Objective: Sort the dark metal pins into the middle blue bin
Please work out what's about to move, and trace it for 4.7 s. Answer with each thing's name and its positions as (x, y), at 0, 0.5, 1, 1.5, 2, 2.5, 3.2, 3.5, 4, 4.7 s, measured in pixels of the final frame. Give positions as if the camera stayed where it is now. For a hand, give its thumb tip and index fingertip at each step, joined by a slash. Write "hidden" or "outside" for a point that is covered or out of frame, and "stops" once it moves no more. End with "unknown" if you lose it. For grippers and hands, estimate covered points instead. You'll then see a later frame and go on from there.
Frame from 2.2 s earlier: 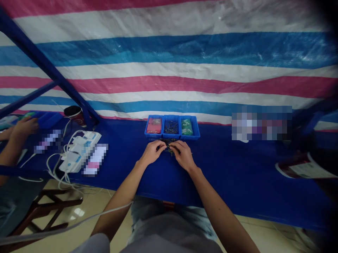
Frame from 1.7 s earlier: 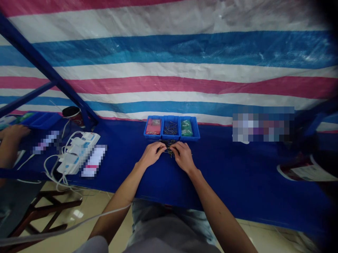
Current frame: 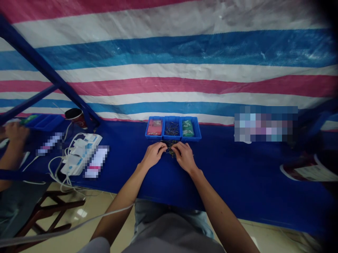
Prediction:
left hand: (166, 148)/(167, 149) (167, 148)/(168, 150) (166, 147)/(166, 150) (167, 148)/(167, 150) (158, 142)/(158, 142) (164, 148)/(164, 143) (161, 146)/(161, 146) (162, 145)/(162, 146) (163, 146)/(163, 146) (167, 148)/(167, 148)
right hand: (173, 147)/(172, 150) (173, 146)/(175, 155) (173, 148)/(172, 147) (175, 146)/(173, 149) (180, 143)/(178, 145) (178, 143)/(176, 145) (179, 143)/(176, 143) (173, 145)/(171, 143) (170, 148)/(168, 148) (169, 148)/(168, 150)

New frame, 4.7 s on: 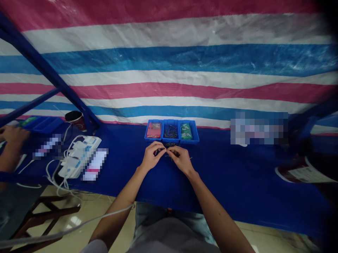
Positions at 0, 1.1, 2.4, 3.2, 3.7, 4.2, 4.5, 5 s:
left hand: (166, 150)/(166, 150) (166, 150)/(166, 151) (164, 150)/(165, 155) (166, 152)/(168, 157) (166, 150)/(164, 157) (165, 150)/(165, 156) (166, 149)/(165, 155) (167, 150)/(167, 154)
right hand: (168, 151)/(167, 152) (169, 151)/(167, 151) (167, 152)/(165, 154) (168, 152)/(169, 159) (166, 153)/(165, 151) (168, 151)/(167, 155) (169, 150)/(170, 157) (169, 149)/(170, 156)

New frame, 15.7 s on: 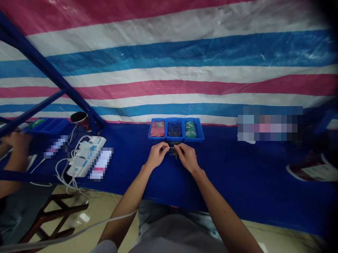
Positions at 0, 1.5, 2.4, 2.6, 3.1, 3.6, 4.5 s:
small bunch of dark metal pins: (173, 147) (180, 134) hidden hidden hidden hidden hidden
left hand: (169, 147)/(169, 150) (167, 146)/(169, 146) (173, 154)/(173, 154) (172, 153)/(173, 154) (174, 157)/(173, 156) (173, 153)/(173, 154) (172, 152)/(172, 152)
right hand: (176, 147)/(177, 153) (183, 136)/(182, 133) (180, 148)/(178, 148) (179, 149)/(177, 149) (179, 150)/(177, 149) (178, 151)/(176, 151) (175, 153)/(174, 153)

